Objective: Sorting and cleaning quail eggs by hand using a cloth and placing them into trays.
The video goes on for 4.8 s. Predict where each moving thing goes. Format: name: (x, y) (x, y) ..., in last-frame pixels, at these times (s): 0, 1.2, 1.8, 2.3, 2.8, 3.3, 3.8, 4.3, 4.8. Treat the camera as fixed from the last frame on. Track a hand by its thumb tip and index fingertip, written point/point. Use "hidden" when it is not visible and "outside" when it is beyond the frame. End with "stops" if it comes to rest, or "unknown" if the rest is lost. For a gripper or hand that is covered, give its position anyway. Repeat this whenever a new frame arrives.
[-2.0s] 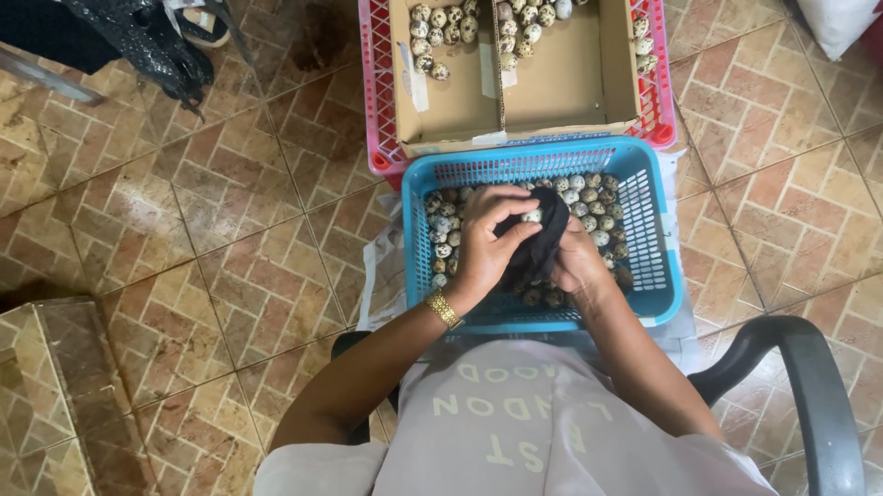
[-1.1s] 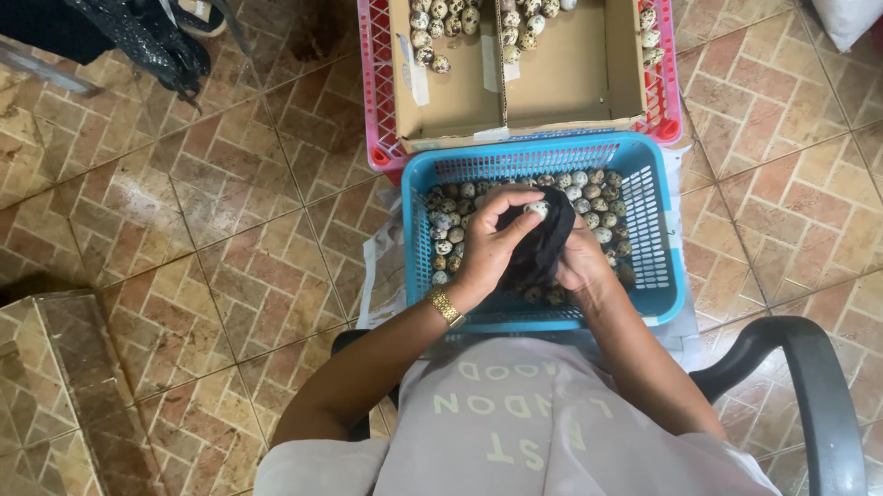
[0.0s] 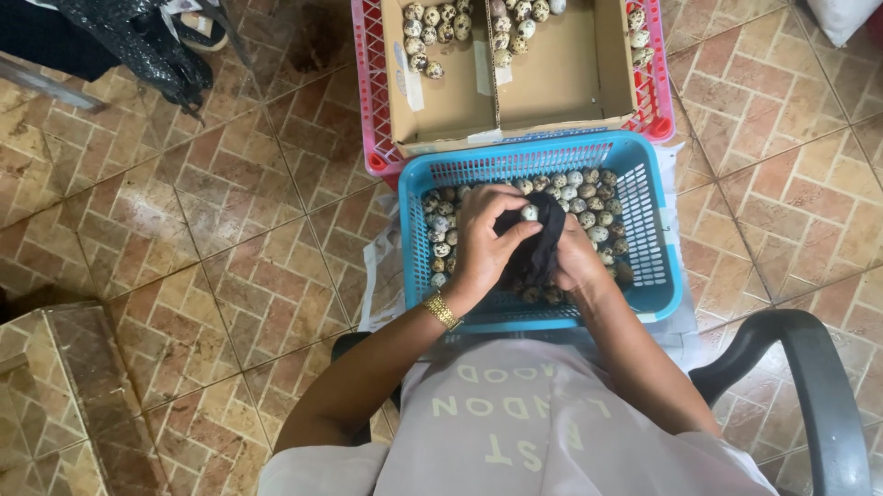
black cloth: (538, 241) (535, 240) (537, 233) (532, 234) (531, 234) (516, 237) (515, 234) (523, 233) (517, 242)
speckled quail egg: (530, 212) (528, 210) (504, 185) (513, 190) (517, 210) hidden hidden hidden hidden
left hand: (542, 225)/(525, 208) (532, 225)/(528, 202) (500, 191)/(512, 171) (509, 186)/(519, 171) (517, 202)/(519, 202) (521, 206)/(512, 211) (526, 206)/(508, 224) (527, 214)/(512, 226) (528, 219)/(505, 231)
right hand: (539, 211)/(529, 218) (538, 206)/(523, 216) (564, 191)/(540, 197) (549, 204)/(539, 200) (538, 207)/(533, 196) (536, 210)/(530, 204) (545, 213)/(538, 202) (548, 212)/(541, 202) (535, 220)/(528, 203)

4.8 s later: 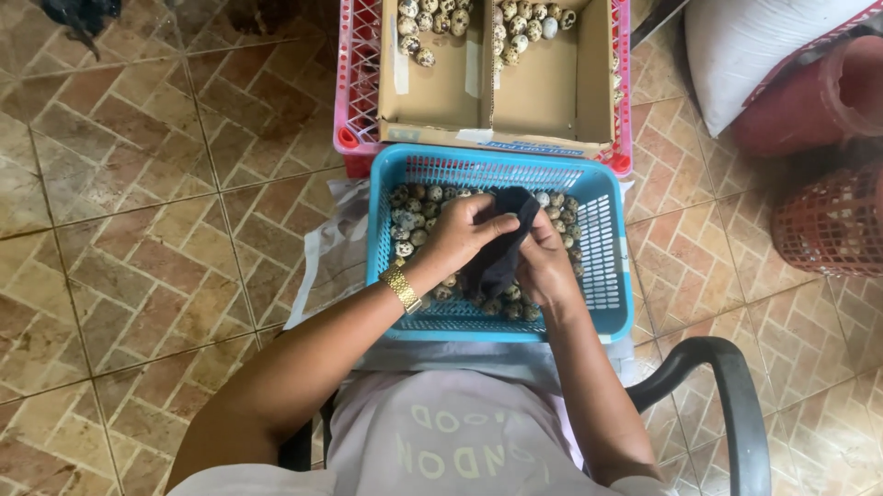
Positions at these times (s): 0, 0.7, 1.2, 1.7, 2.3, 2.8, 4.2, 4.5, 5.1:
speckled quail egg: hidden hidden hidden hidden (497, 203) hidden (521, 209) (524, 208) (536, 212)
left hand: (526, 220)/(495, 230) (518, 208)/(496, 226) (518, 205)/(504, 223) (521, 187)/(517, 200) (493, 185)/(498, 195) (519, 208)/(515, 205) (529, 210)/(530, 194) (523, 208)/(522, 192) (541, 220)/(544, 206)

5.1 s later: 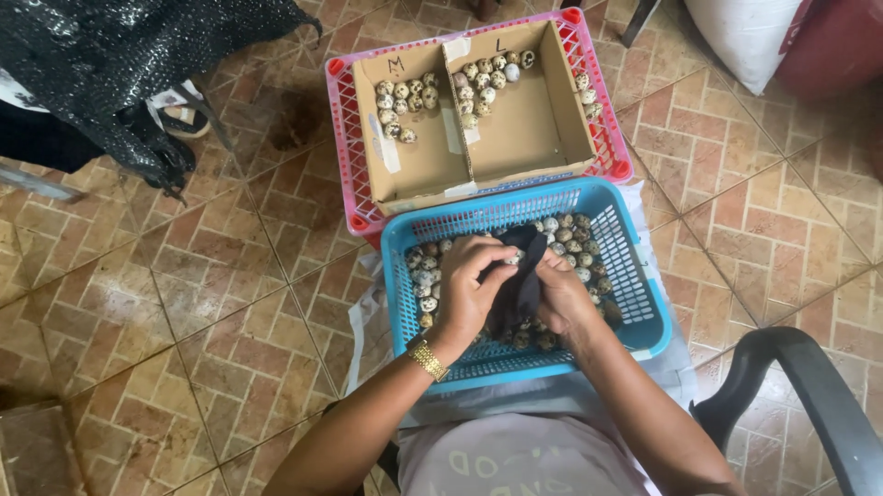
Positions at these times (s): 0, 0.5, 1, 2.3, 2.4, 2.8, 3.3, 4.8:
right hand: (529, 249)/(515, 248) (527, 252)/(513, 255) (531, 250)/(513, 260) (519, 257)/(505, 263) (523, 256)/(508, 264) (525, 255)/(506, 267) (525, 255)/(509, 265) (530, 255)/(512, 261)

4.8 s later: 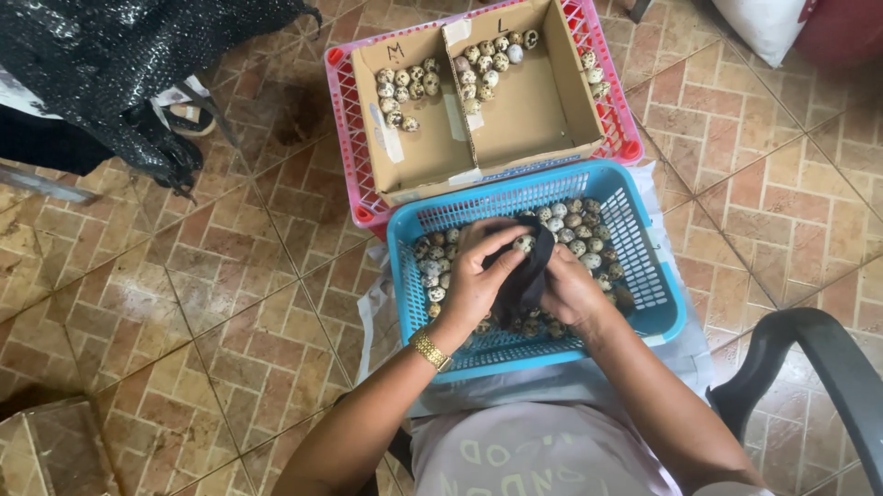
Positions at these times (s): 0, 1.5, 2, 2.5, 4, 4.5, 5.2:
left hand: (521, 253)/(525, 228) (518, 252)/(520, 231) (523, 256)/(526, 236) (519, 254)/(525, 237) (522, 255)/(517, 237) (501, 240)/(509, 251) (508, 245)/(509, 246)
right hand: (536, 245)/(518, 252) (531, 238)/(515, 246) (534, 240)/(519, 248) (529, 243)/(519, 250) (536, 252)/(516, 261) (517, 261)/(519, 256) (523, 259)/(510, 253)

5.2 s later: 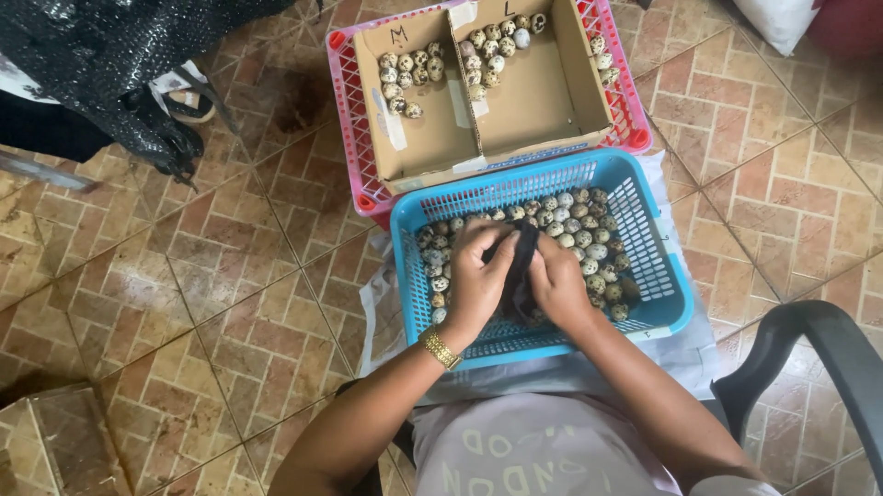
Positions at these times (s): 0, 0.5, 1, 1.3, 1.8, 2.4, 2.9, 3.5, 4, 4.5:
black cloth: (519, 267) (519, 267) (517, 268) (524, 269) (521, 267) (537, 256) (534, 257) (524, 257) stops
left hand: (516, 231)/(517, 232) (517, 232)/(523, 231) (514, 230)/(518, 225) (525, 235)/(527, 223) (519, 231)/(521, 217) (537, 252)/(534, 232) (539, 249)/(530, 231) (524, 229)/(511, 211) (518, 236)/(512, 237) (513, 241)/(507, 242)
right hand: (530, 246)/(516, 240) (536, 245)/(526, 237) (530, 243)/(511, 250) (540, 246)/(518, 249) (529, 239)/(511, 245) (546, 222)/(531, 233) (543, 220)/(529, 232) (528, 239)/(522, 231) (539, 235)/(525, 230) (525, 243)/(523, 238)

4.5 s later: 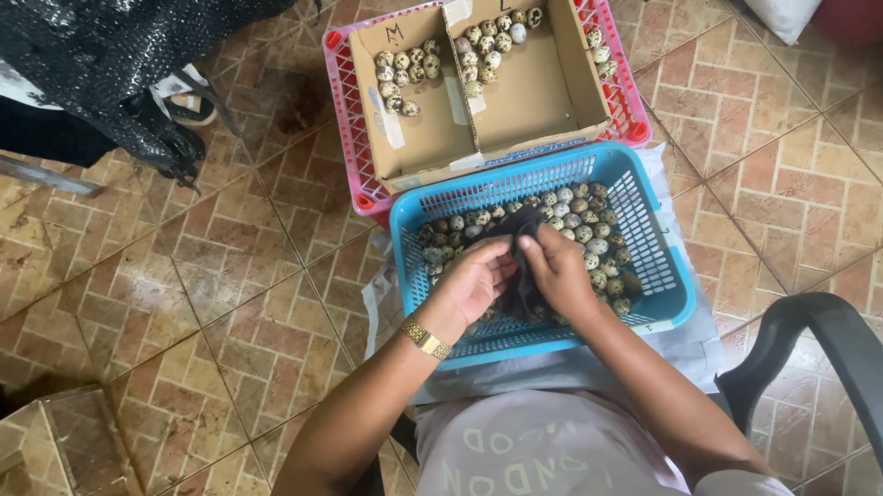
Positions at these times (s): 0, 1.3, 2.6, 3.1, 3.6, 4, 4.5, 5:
left hand: (511, 239)/(506, 240) (518, 238)/(510, 242) (513, 234)/(513, 229) (509, 231)/(506, 223) (519, 231)/(516, 221) (526, 237)/(522, 226) (526, 236)/(525, 224) (530, 242)/(534, 232)
right hand: (524, 240)/(521, 236) (535, 229)/(527, 225) (523, 243)/(516, 242) (526, 245)/(521, 242) (532, 239)/(526, 249) (535, 224)/(524, 238) (537, 227)/(524, 238) (543, 222)/(529, 235)

